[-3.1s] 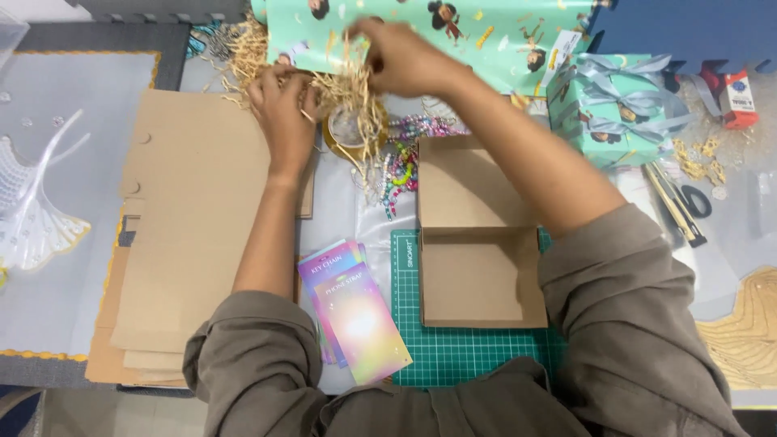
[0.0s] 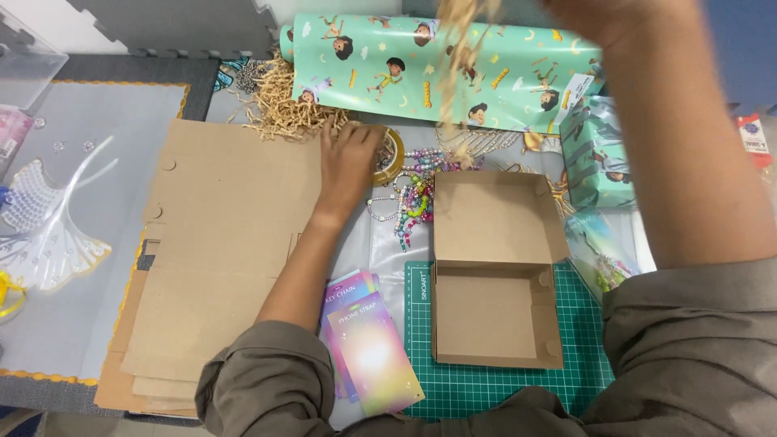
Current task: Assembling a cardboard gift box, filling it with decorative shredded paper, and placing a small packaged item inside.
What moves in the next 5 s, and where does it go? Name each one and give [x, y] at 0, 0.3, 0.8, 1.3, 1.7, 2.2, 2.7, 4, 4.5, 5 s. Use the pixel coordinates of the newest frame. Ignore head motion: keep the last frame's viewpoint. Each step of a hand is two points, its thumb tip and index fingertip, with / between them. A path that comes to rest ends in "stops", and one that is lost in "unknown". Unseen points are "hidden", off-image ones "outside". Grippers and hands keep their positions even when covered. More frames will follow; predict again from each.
clump of tan shredded paper: [461, 42] [388, 132] [422, 47] [574, 188] [767, 366] [489, 320] [509, 319] [494, 320] stops
left hand: [372, 145]/[383, 134] [366, 108]/[368, 103] [364, 153]/[367, 138] [309, 119]/[316, 81] [400, 178]/[375, 120] [413, 171]/[389, 127] [495, 333]/[503, 282] [462, 326]/[459, 320] [450, 316]/[463, 310] [441, 318]/[459, 305]
right hand: [441, 21]/[434, 2] [396, 118]/[383, 115] [451, 41]/[441, 15] unknown

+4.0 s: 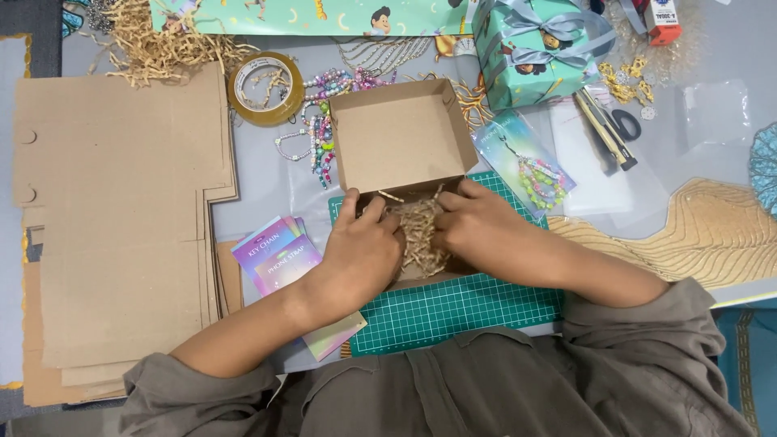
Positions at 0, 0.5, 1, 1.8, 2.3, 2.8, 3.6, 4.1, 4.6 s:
beaded phone strap in clear packet: [526, 164] [526, 164] [526, 164] [526, 164] [526, 164] [526, 164] [526, 164] [526, 160] [457, 217]
left hand: [394, 248]/[392, 243] [377, 239]/[390, 232] [366, 242]/[382, 226] [385, 238]/[402, 219] [400, 258]/[391, 245] [381, 255]/[391, 251] [370, 221]/[359, 192] [352, 198]/[343, 173] [356, 197]/[364, 182]
right hand: [446, 240]/[448, 242] [435, 231]/[419, 225] [458, 245]/[446, 252] [439, 230]/[407, 234] [450, 248]/[449, 261] [465, 242]/[454, 254] [536, 166]/[542, 150] [545, 182]/[569, 153] [498, 206]/[476, 178]

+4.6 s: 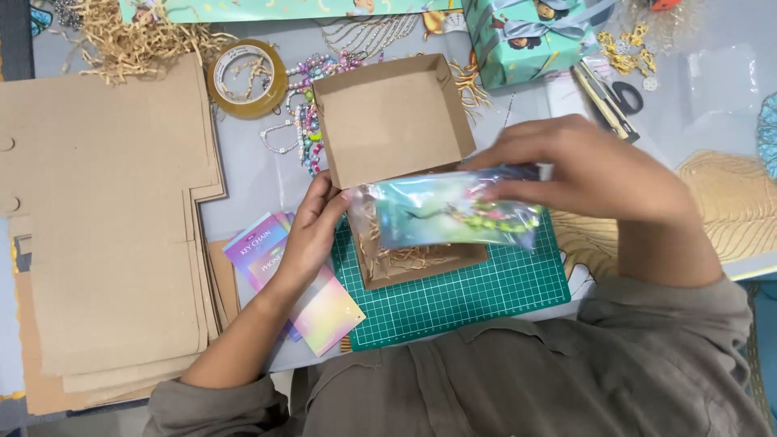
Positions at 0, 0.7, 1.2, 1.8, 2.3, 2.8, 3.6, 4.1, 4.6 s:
beaded phone strap in clear packet: [452, 210] [430, 212] [407, 219] [418, 219] [419, 227] [438, 238] [425, 234] [425, 227] [421, 228]
left hand: [347, 192]/[355, 175] [365, 248]/[320, 187] [344, 209]/[360, 194] [376, 255]/[382, 239] [376, 244]/[371, 203] [373, 241]/[367, 220] [411, 284]/[408, 271] [423, 278]/[400, 250] [410, 261]/[385, 238]
right hand: [494, 197]/[470, 168] [463, 207]/[448, 182] [406, 209]/[387, 180] [409, 211]/[408, 204] [377, 198]/[373, 188] [387, 228]/[389, 226] [454, 235]/[451, 231] [465, 242]/[452, 218] [445, 244]/[451, 223]

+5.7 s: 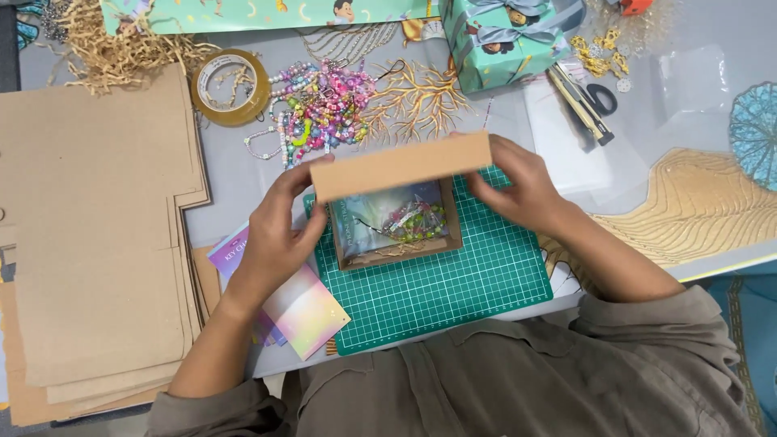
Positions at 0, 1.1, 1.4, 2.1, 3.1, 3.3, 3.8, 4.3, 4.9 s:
brown cardboard gift box: [395, 204] [393, 204] [392, 209] [382, 212] [386, 201] [376, 205] [362, 206] [382, 192] [392, 190]
left hand: [320, 204]/[312, 161] [349, 293]/[337, 179] [357, 285]/[342, 186] [342, 273]/[349, 193] [372, 264]/[336, 172] [373, 263]/[329, 170] [370, 260]/[325, 167] [367, 264]/[361, 199] [356, 263]/[356, 196]
right hand: [465, 174]/[459, 142] [471, 257]/[445, 155] [456, 255]/[434, 176] [452, 254]/[428, 192] [381, 246]/[368, 236] [371, 252]/[357, 240] [375, 254]/[364, 247] [431, 248]/[409, 208] [453, 207]/[443, 206]

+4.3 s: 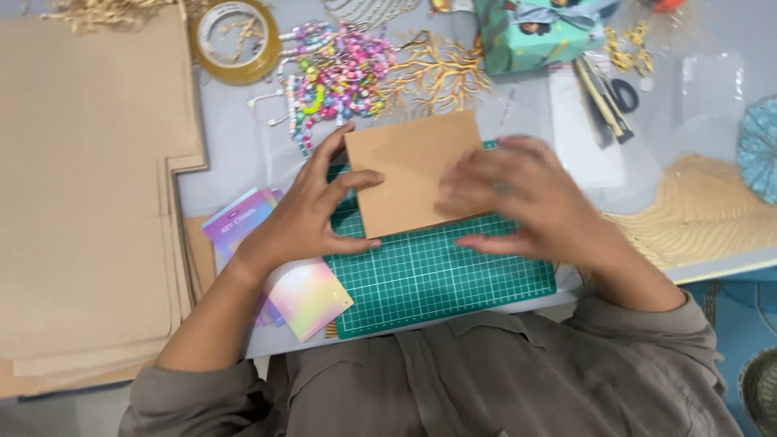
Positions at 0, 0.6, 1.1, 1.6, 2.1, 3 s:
left hand: [380, 247]/[383, 179] [369, 246]/[378, 175] [370, 248]/[378, 176] [363, 250]/[372, 173] [365, 248]/[373, 174] [390, 204]/[335, 133]
right hand: [454, 237]/[439, 194] [477, 195]/[471, 194] [487, 225]/[478, 199] [487, 211]/[481, 199] [469, 218]/[472, 219] [454, 203]/[466, 132]

